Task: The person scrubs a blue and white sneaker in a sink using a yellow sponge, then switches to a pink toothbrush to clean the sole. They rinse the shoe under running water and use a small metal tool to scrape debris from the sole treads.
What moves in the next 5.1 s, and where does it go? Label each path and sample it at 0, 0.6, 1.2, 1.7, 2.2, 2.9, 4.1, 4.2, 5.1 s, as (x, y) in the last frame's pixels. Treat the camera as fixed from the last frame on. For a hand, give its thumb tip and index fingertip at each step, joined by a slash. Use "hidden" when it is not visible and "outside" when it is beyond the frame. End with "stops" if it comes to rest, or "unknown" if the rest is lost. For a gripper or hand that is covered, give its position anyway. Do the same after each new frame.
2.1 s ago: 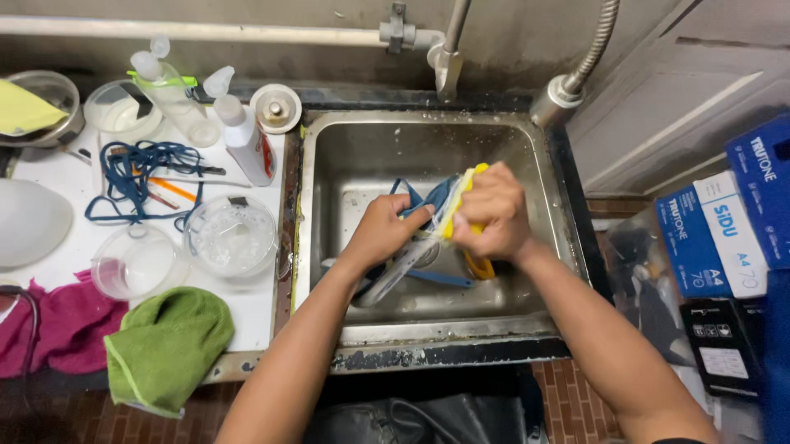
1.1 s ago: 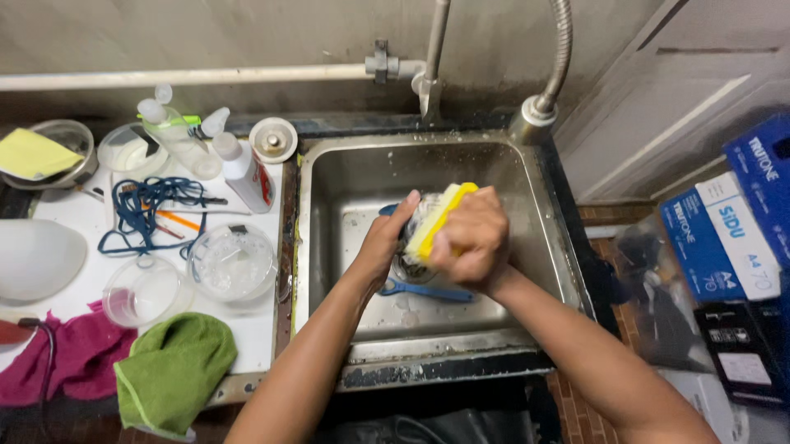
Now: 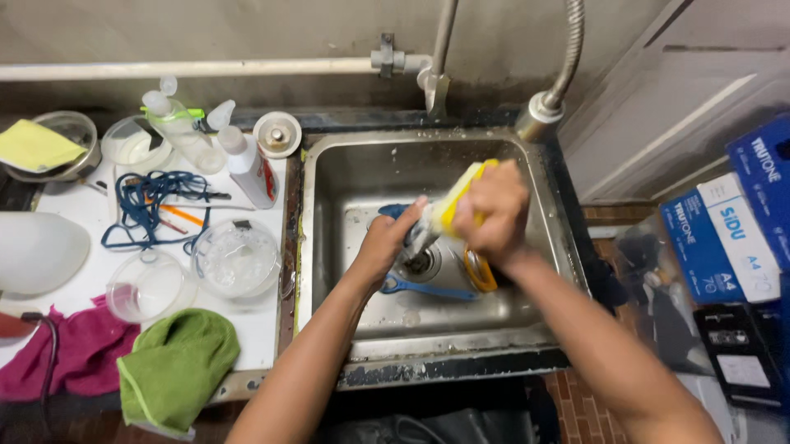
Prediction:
blue and white sneaker: (410, 234) (411, 220) (409, 204) (419, 206) (423, 223) (404, 213) (386, 218) (390, 214) (412, 232)
yellow scrub brush: (462, 197) (456, 192) (475, 163) (489, 144) (474, 212) (441, 232) (420, 223) (400, 273) (507, 167)
left hand: (426, 214)/(418, 250) (391, 185)/(421, 194) (381, 211)/(401, 209) (426, 220)/(410, 237) (426, 242)/(407, 255) (403, 214)/(398, 236) (380, 208)/(384, 226) (388, 205)/(389, 221) (394, 217)/(402, 230)
right hand: (458, 207)/(478, 228) (446, 211)/(467, 232) (447, 172)/(418, 188) (500, 146)/(488, 154) (460, 206)/(478, 217) (416, 240)/(446, 249) (406, 239)/(435, 255) (381, 320)/(417, 319) (519, 152)/(523, 183)

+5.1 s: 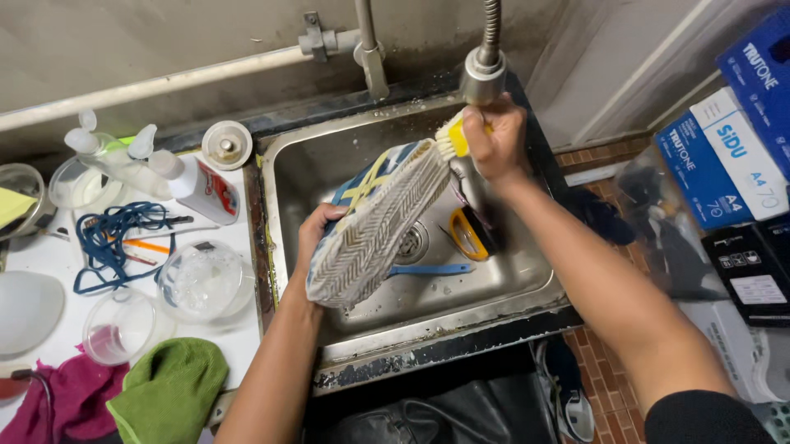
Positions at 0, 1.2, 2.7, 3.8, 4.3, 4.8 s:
blue and white sneaker: (377, 222) (377, 198) (378, 222) (365, 213) (383, 222) (356, 218)
yellow scrub brush: (458, 136) (422, 161) (412, 192) (382, 217) (396, 219) (383, 156)
left hand: (353, 211)/(366, 221) (379, 215)/(371, 225) (397, 215)/(394, 227) (334, 189)/(354, 179) (378, 200)/(387, 199) (344, 188)/(357, 187)
right hand: (467, 117)/(479, 149) (420, 144)/(413, 159) (410, 182)/(438, 197) (373, 265)/(407, 265) (380, 266)/(421, 268) (375, 222)/(389, 173)

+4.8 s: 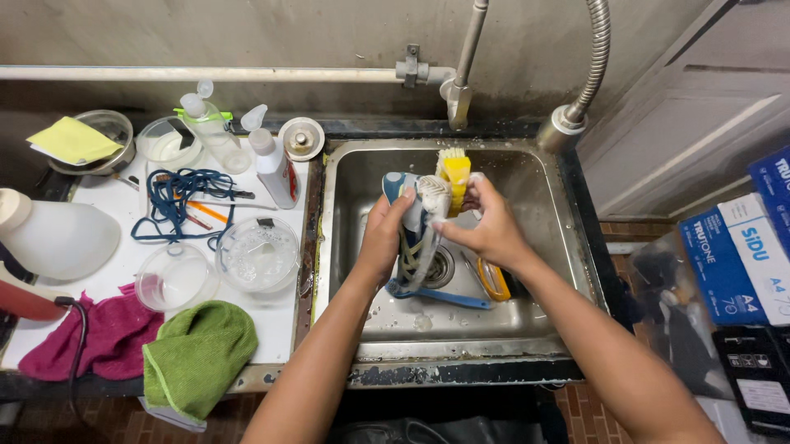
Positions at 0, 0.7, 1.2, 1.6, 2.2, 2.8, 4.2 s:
blue and white sneaker: (416, 228) (430, 231) (427, 237) (423, 233) (409, 234) (412, 232) (434, 247)
yellow scrub brush: (454, 179) (497, 193) (447, 244) (454, 218) (431, 232) (447, 224) (482, 206)
left hand: (414, 199)/(423, 200) (432, 217)/(431, 209) (439, 225)/(441, 231) (431, 214)/(438, 218) (398, 202)/(406, 200) (405, 199)/(424, 206) (438, 229)/(444, 230)
right hand: (433, 236)/(454, 195) (495, 184)/(508, 199) (430, 260)/(464, 259) (440, 229)/(468, 238) (418, 242)/(449, 255) (444, 252)/(460, 260) (470, 201)/(495, 214)

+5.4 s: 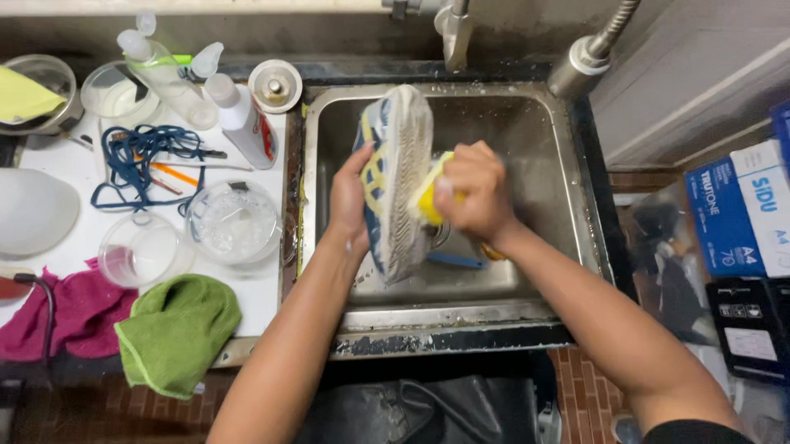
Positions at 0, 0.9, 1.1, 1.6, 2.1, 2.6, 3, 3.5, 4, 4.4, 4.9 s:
blue and white sneaker: (395, 183) (383, 176) (377, 177) (373, 189) (369, 189) (370, 180) (377, 184) (373, 177) (380, 183) (370, 186) (372, 184)
pink toothbrush: hidden (480, 174) (479, 163) (322, 197) (336, 151) (408, 228) (417, 215) (407, 239) (439, 230) (419, 279) (427, 283)
left hand: (381, 149)/(404, 158) (345, 138)/(370, 133) (378, 153)/(366, 146) (356, 160)/(378, 178) (351, 156)/(372, 162) (359, 146)/(370, 150) (376, 156)/(382, 157) (353, 148)/(370, 153) (354, 156)/(377, 160) (322, 152)/(350, 154) (328, 153)/(360, 150)
right hand: (432, 195)/(459, 208) (494, 204)/(494, 201) (486, 191)/(495, 191) (371, 228)/(348, 210) (374, 196)/(371, 179) (428, 284)/(412, 274) (427, 259)/(418, 247) (427, 295)/(410, 284) (457, 281)/(443, 236) (440, 333)/(420, 287) (445, 340)/(432, 298)

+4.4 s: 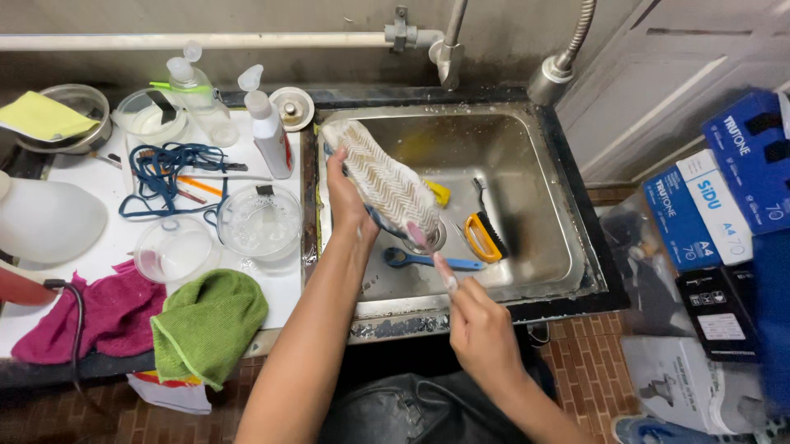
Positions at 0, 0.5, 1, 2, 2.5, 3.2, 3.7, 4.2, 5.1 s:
blue and white sneaker: (385, 185) (384, 186) (404, 187) (427, 190) (435, 190) (425, 184) (429, 187) (419, 181) (414, 191)
pink toothbrush: (436, 259) (443, 262) (460, 232) (464, 168) (463, 168) (460, 165) (478, 138) (450, 175) (443, 180)
left hand: (344, 156)/(366, 159) (347, 159)/(372, 157) (383, 149)/(405, 151) (424, 173)/(427, 169) (446, 185)/(441, 183) (432, 171)/(430, 174) (446, 188)/(437, 186) (445, 186)/(426, 187) (422, 168)/(420, 169)
right hand: (458, 305)/(439, 263) (463, 310)/(449, 272) (474, 280)/(464, 276) (478, 218)/(476, 236) (467, 213)/(452, 200) (463, 217)/(456, 225) (493, 192)/(483, 153) (471, 218)/(461, 214) (460, 222)/(446, 212)

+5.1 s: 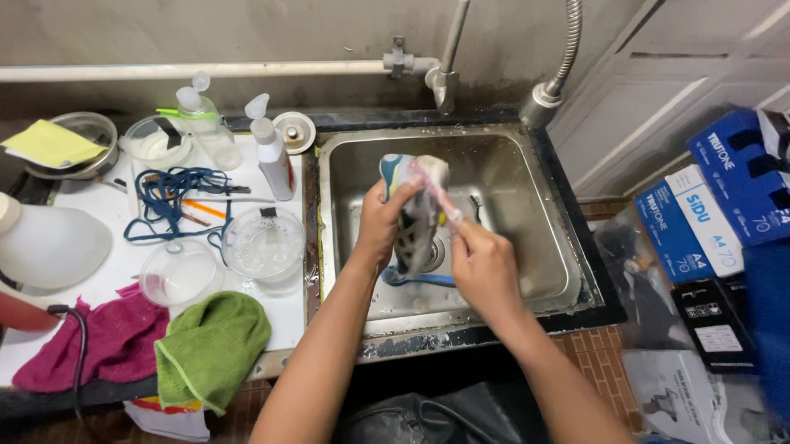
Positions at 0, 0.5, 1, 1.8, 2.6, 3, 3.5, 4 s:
blue and white sneaker: (413, 210) (403, 183) (406, 188) (383, 182) (443, 216) (424, 204) (418, 200) (408, 197)
pink toothbrush: (441, 200) (450, 211) (454, 204) (485, 220) (492, 172) (493, 140) (455, 193) (447, 196)
left hand: (420, 188)/(419, 189) (426, 187)/(413, 167) (391, 175)/(402, 173) (340, 172)/(358, 155) (443, 205)/(444, 218) (418, 197)/(414, 220) (412, 185)/(415, 211) (395, 179)/(406, 197)
right hand: (458, 240)/(444, 231) (466, 260)/(453, 225) (470, 258)/(454, 220) (486, 255)/(474, 265) (494, 200)/(476, 201) (507, 148)/(499, 150) (472, 190)/(486, 196) (462, 191)/(476, 203)

